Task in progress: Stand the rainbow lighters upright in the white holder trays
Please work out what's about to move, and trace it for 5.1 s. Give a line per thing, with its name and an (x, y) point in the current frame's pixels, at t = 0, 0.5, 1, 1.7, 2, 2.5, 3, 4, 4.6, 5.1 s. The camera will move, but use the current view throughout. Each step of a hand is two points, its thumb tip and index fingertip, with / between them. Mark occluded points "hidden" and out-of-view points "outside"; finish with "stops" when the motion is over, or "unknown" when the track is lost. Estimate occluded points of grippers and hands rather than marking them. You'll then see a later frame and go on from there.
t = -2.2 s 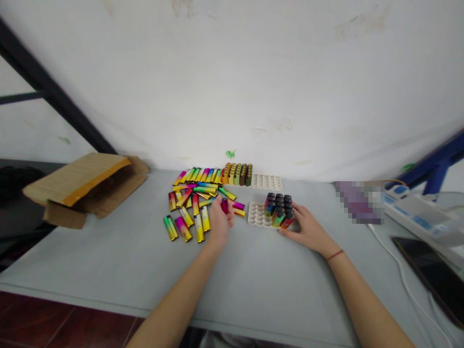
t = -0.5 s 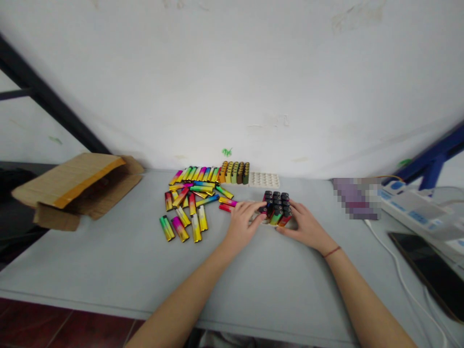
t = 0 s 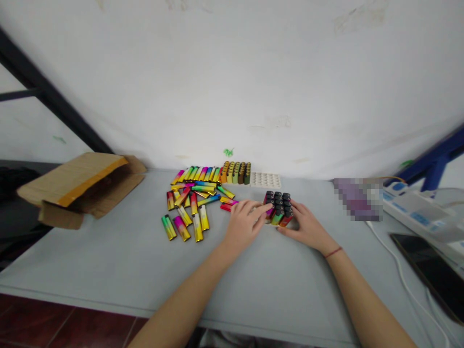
red-gold lighter: (227, 207) (227, 207) (228, 209) (231, 205) (225, 205) (225, 208) (224, 207) (259, 212) (265, 214) (267, 216)
left hand: (264, 214)/(271, 206) (232, 206)/(233, 206) (228, 213)/(230, 208) (231, 191)/(238, 208) (224, 193)/(231, 207) (224, 199)/(228, 209) (221, 197)/(228, 209) (261, 213)/(262, 209) (265, 216)/(266, 208) (268, 218)/(272, 212)

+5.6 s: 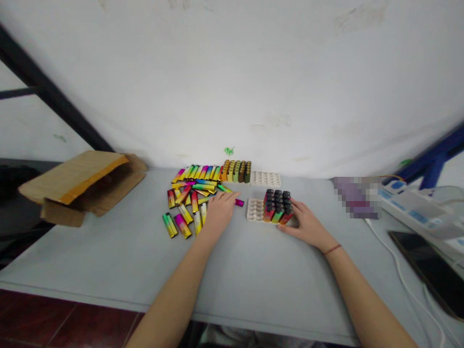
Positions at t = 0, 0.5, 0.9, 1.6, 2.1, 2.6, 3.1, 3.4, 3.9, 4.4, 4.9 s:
magenta-gold lighter: (238, 202) (234, 203) (231, 203) (225, 204) (226, 205) (224, 204) (253, 189) (257, 194) (259, 195) stops
left hand: (235, 201)/(241, 194) (235, 205)/(236, 203) unknown

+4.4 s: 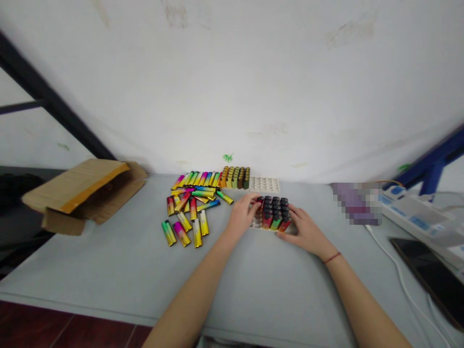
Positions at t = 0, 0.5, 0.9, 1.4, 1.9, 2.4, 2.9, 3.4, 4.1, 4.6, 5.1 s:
blue-gold lighter: (209, 205) (209, 205) (215, 203) (220, 203) (223, 207) (219, 207) (219, 208) (221, 208) (252, 207) (260, 207) (259, 208)
left hand: (257, 204)/(260, 198) (212, 200)/(215, 198) (217, 201)/(217, 201) (219, 192)/(226, 196) (222, 193)/(229, 208) (218, 197)/(223, 210) (216, 198)/(222, 210) (218, 200)/(224, 209) (251, 208)/(255, 204) (254, 209)/(258, 201) (217, 216)/(215, 204)

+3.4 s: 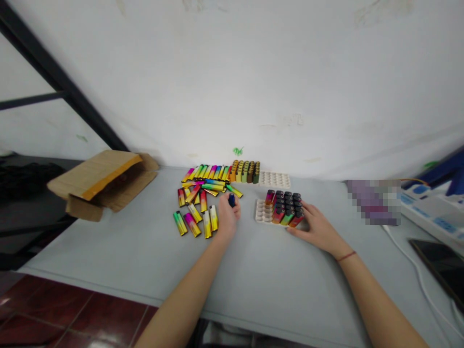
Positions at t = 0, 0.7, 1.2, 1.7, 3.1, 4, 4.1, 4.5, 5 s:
blue-gold lighter: (231, 200) (262, 200) (270, 201) stops
silver-gold lighter: (214, 217) (214, 217) (214, 217) hidden hidden hidden (243, 195) (236, 194) (231, 197)
left hand: (228, 192)/(234, 202) (261, 201)/(265, 197) (264, 202)/(268, 195) (227, 208)/(224, 196) (237, 197)/(235, 200) unknown

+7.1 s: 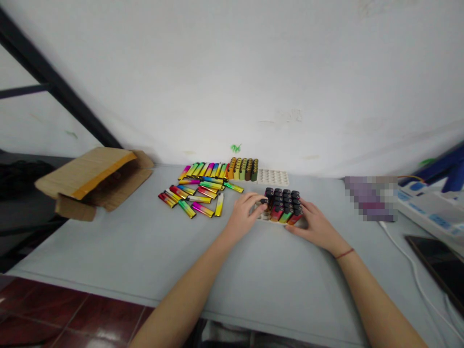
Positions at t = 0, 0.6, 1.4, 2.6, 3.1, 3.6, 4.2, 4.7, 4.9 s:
silver-gold lighter: (220, 204) (220, 204) (230, 202) (232, 198) (233, 198) (247, 201) (264, 205) stops
left hand: (266, 205)/(268, 200) (264, 205)/(271, 195) (237, 194)/(233, 188) (228, 188)/(234, 201) (230, 190)/(235, 203) unknown

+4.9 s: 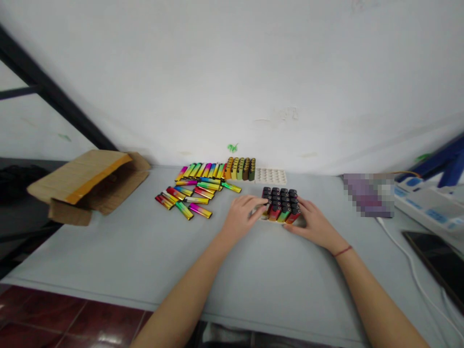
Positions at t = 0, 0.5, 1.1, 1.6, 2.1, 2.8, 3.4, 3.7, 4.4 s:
magenta-gold lighter: (199, 211) (202, 211) (226, 217) (233, 195) (229, 199) (227, 200) (228, 197) (223, 199) (232, 203)
left hand: (265, 208)/(269, 205) (201, 202)/(195, 208) (224, 208)/(217, 214) (237, 195)/(237, 194) (227, 185)/(235, 201) (224, 189)/(229, 203) (219, 180)/(232, 190) (216, 185)/(227, 201) (228, 189)/(236, 204)

